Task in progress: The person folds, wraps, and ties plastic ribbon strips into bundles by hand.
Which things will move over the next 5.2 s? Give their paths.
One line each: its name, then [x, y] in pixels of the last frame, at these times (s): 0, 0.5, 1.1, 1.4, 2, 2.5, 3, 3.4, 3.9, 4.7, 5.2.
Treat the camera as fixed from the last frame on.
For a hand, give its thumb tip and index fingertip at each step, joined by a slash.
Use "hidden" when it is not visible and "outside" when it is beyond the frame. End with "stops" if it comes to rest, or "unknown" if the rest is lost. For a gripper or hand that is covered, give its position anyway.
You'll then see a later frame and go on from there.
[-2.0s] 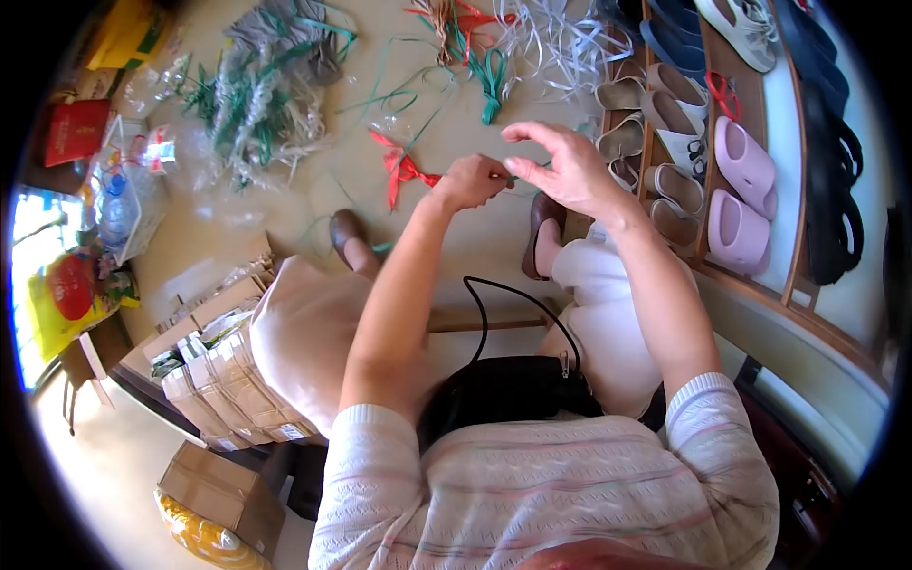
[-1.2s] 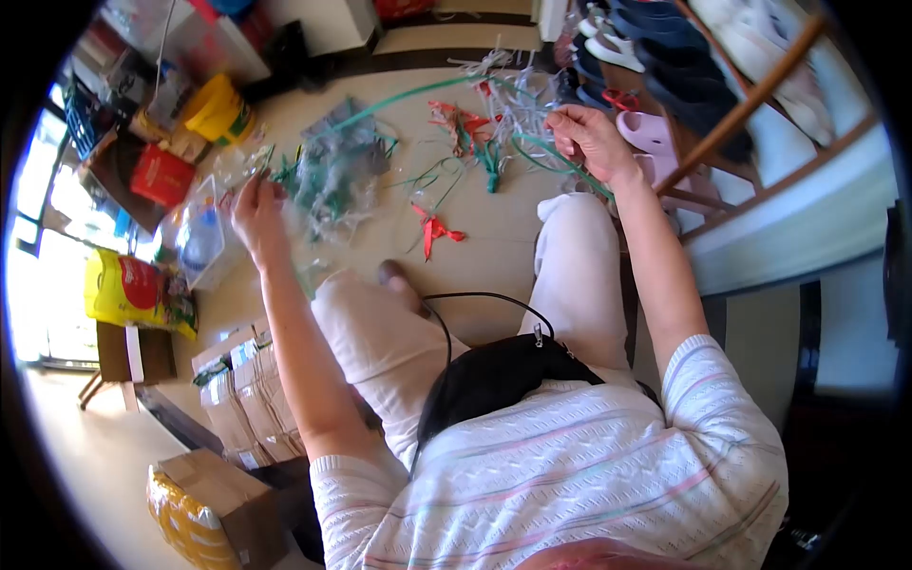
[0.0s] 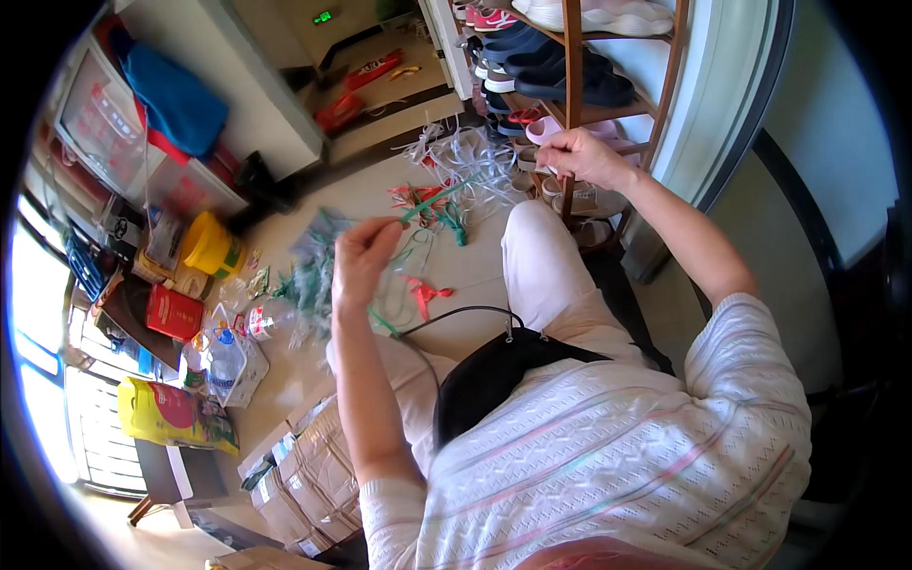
green plastic ribbon strip: [445, 194] [536, 193] [502, 179] [506, 187] [528, 202] [536, 196] [471, 224] [482, 248] [478, 225] [450, 192] [490, 196]
left hand: [398, 228]/[404, 224] [510, 243]/[519, 253] [498, 197]/[513, 203] [498, 212]/[518, 222] [516, 233]/[541, 239] [524, 235]/[534, 258] [486, 226]/[491, 249] [473, 245]/[475, 249] [460, 229]/[463, 232] [437, 201]/[445, 196] [502, 221]/[518, 229]
right hand: [537, 155]/[539, 167] [556, 86]/[535, 94] [506, 115]/[491, 134] [517, 117]/[498, 120] [519, 95]/[493, 107] [537, 86]/[520, 104] [474, 216]/[479, 209] [495, 252]/[499, 243] [492, 218]/[492, 215] [451, 188]/[437, 189] [484, 124]/[460, 129]

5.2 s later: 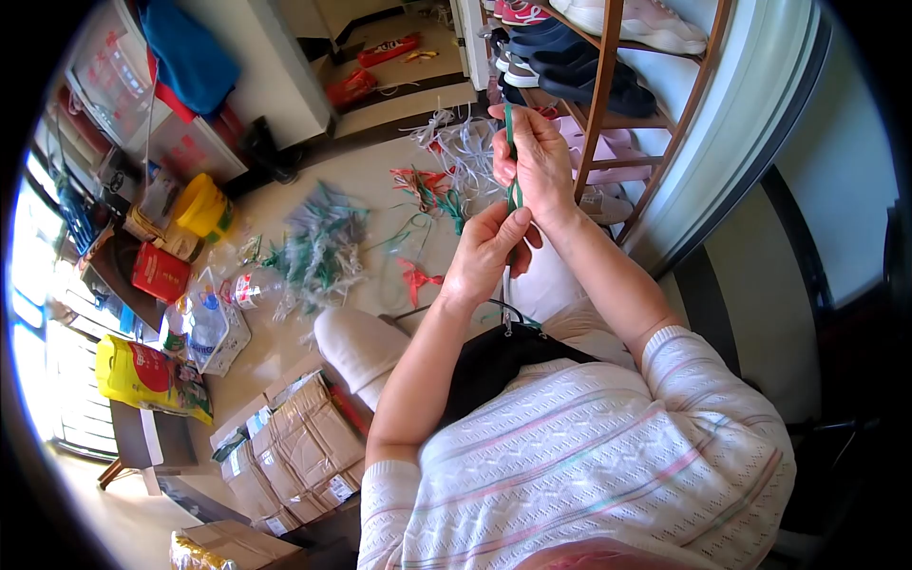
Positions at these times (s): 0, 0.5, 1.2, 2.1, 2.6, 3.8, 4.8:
green plastic ribbon strip: [513, 185] [498, 175] [480, 205] [469, 179] [516, 151] [425, 105] [417, 180]
left hand: [522, 212]/[535, 223] [486, 213]/[488, 229] [469, 210]/[470, 199] [449, 140]/[447, 122] [514, 196]/[509, 208] [327, 147]/[357, 159] [330, 94]/[372, 109]
right hand: [518, 112]/[492, 113] [537, 109]/[514, 88] [492, 209]/[500, 223] [471, 158]/[468, 180] [531, 96]/[516, 105] [442, 107]/[407, 130] [428, 195]/[439, 223]

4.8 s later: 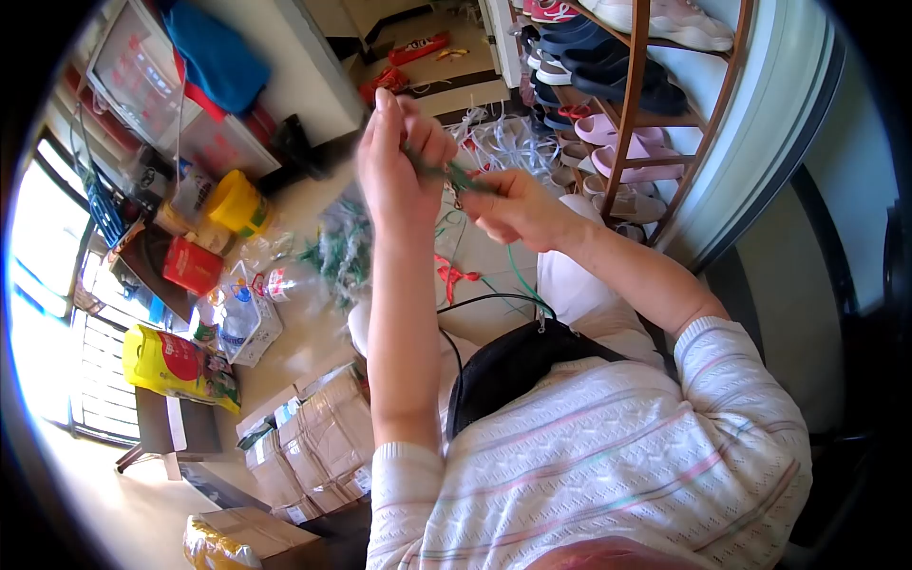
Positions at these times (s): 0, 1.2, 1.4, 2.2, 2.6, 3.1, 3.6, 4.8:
green plastic ribbon strip: [456, 175] [510, 191] [510, 182] [481, 209] [491, 167] [497, 154] [517, 186] [496, 225]
left hand: [368, 91]/[411, 106] [483, 205]/[474, 201] [474, 186]/[468, 186] [432, 121]/[453, 148] [427, 96]/[460, 101] [515, 207]/[510, 196] [468, 166]/[468, 173] [510, 235]/[492, 196]
right hand: [466, 191]/[477, 219] [526, 213]/[543, 221] [520, 206]/[530, 218] [469, 241]/[484, 248] [475, 182]/[495, 218] [496, 174]/[517, 175] [520, 221]/[528, 236] [509, 224]/[513, 218]

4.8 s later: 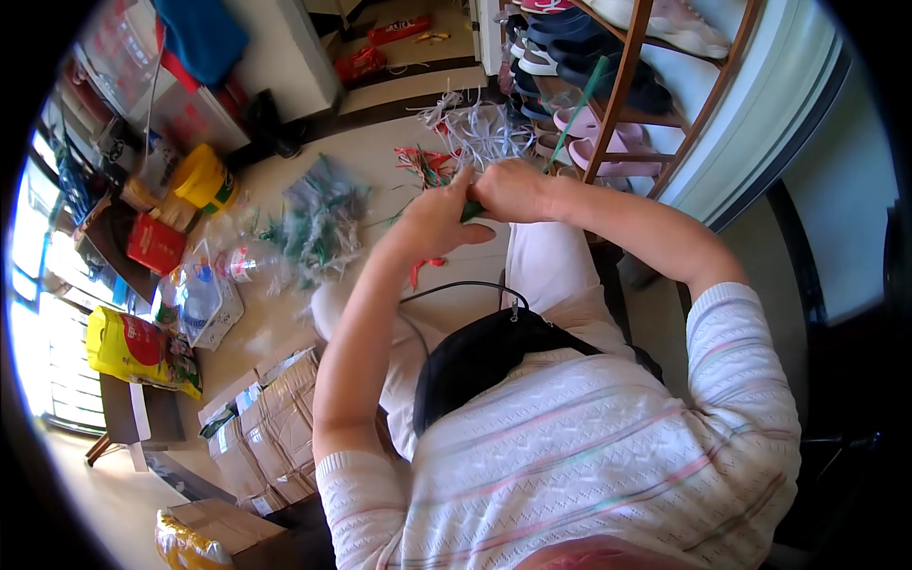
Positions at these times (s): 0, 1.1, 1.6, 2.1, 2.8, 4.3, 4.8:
green plastic ribbon strip: [472, 208] [476, 189] [528, 235] [468, 174] [502, 189] [443, 171] [502, 242]
left hand: [487, 219]/[469, 179] [456, 201]/[449, 228] [506, 245]/[489, 261] [451, 185]/[441, 176] [479, 198]/[495, 203] [435, 190]/[428, 203] [498, 261]/[483, 258]
right hand: [486, 208]/[490, 202] [561, 187]/[554, 184] [530, 173]/[528, 175] [533, 213]/[542, 224] [498, 269]/[517, 293] [502, 231]/[490, 251] [515, 203]/[503, 234]

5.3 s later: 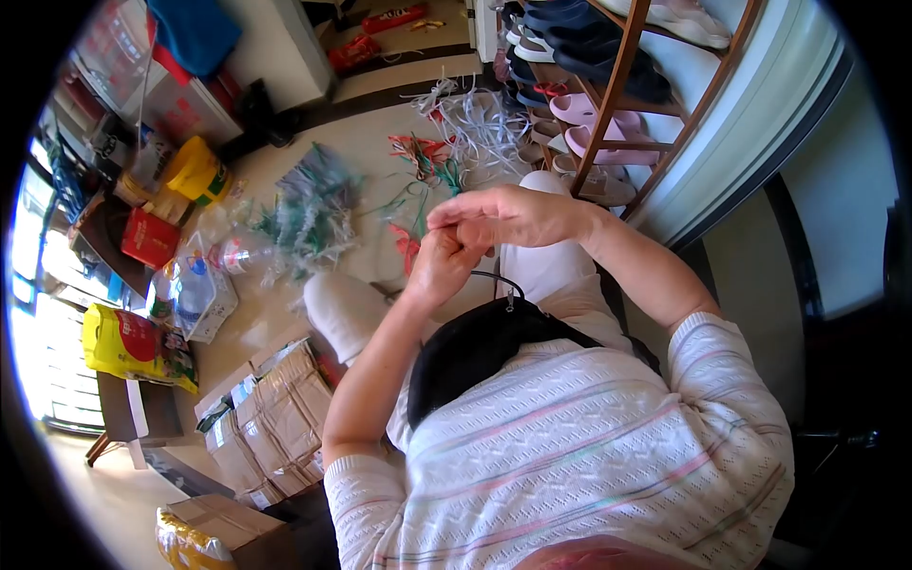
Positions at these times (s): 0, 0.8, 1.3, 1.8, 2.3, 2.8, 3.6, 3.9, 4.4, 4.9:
green plastic ribbon strip: [476, 239] [442, 167] [419, 151] [396, 150] [397, 153] [398, 152] [423, 179] [446, 200] stops
left hand: [486, 230]/[486, 250] [430, 179]/[438, 202] [418, 163]/[429, 165] [383, 161]/[404, 143] [383, 160]/[408, 139] [386, 160]/[416, 138] [442, 235]/[430, 205] [436, 228]/[435, 181] [445, 228]/[434, 210] [433, 226]/[433, 228]
right hand: [465, 235]/[433, 222] [478, 192]/[472, 211] [447, 218]/[433, 228] [446, 194]/[436, 198] [454, 176]/[440, 180] [457, 166]/[448, 168] [480, 168]/[471, 172] [473, 182]/[467, 185] [473, 186]/[468, 187] [478, 203]/[477, 196]

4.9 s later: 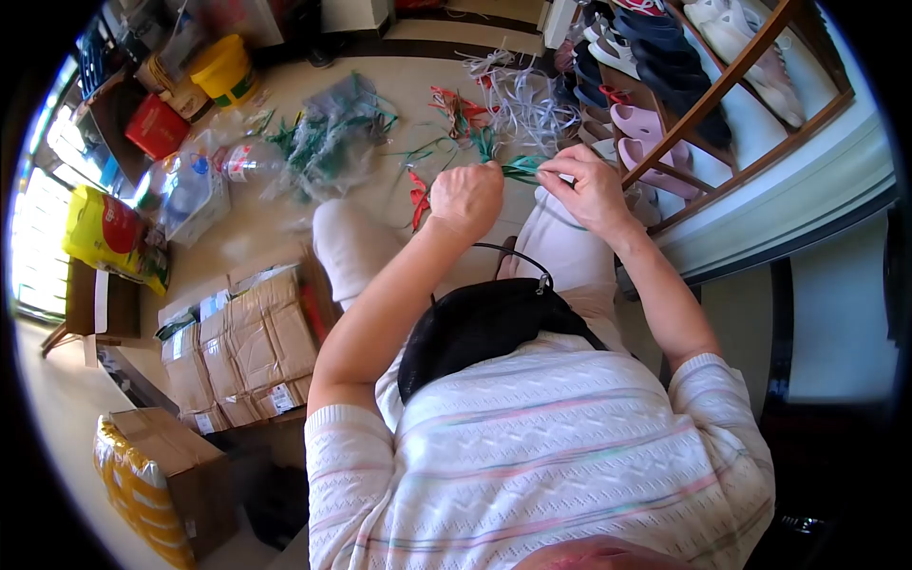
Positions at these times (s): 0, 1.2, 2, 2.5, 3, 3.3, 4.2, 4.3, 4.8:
green plastic ribbon strip: [513, 170] [508, 138] [542, 244] [522, 197] [540, 213] [520, 164] [528, 161] [537, 185] [557, 248]
left hand: [486, 185]/[483, 187] [507, 145]/[512, 159] [548, 255]/[526, 266] [508, 212]/[481, 207] [537, 219]/[523, 250] [517, 182]/[499, 198] [531, 178]/[512, 195] [541, 199]/[516, 214] [547, 267]/[526, 262]
right hand: [544, 177]/[544, 170] [553, 204]/[553, 194] [571, 211]/[563, 203] [586, 184]/[580, 179] [566, 199]/[558, 202] [568, 190]/[570, 181] [554, 205]/[558, 210] [554, 210]/[553, 212] [561, 219]/[556, 209]

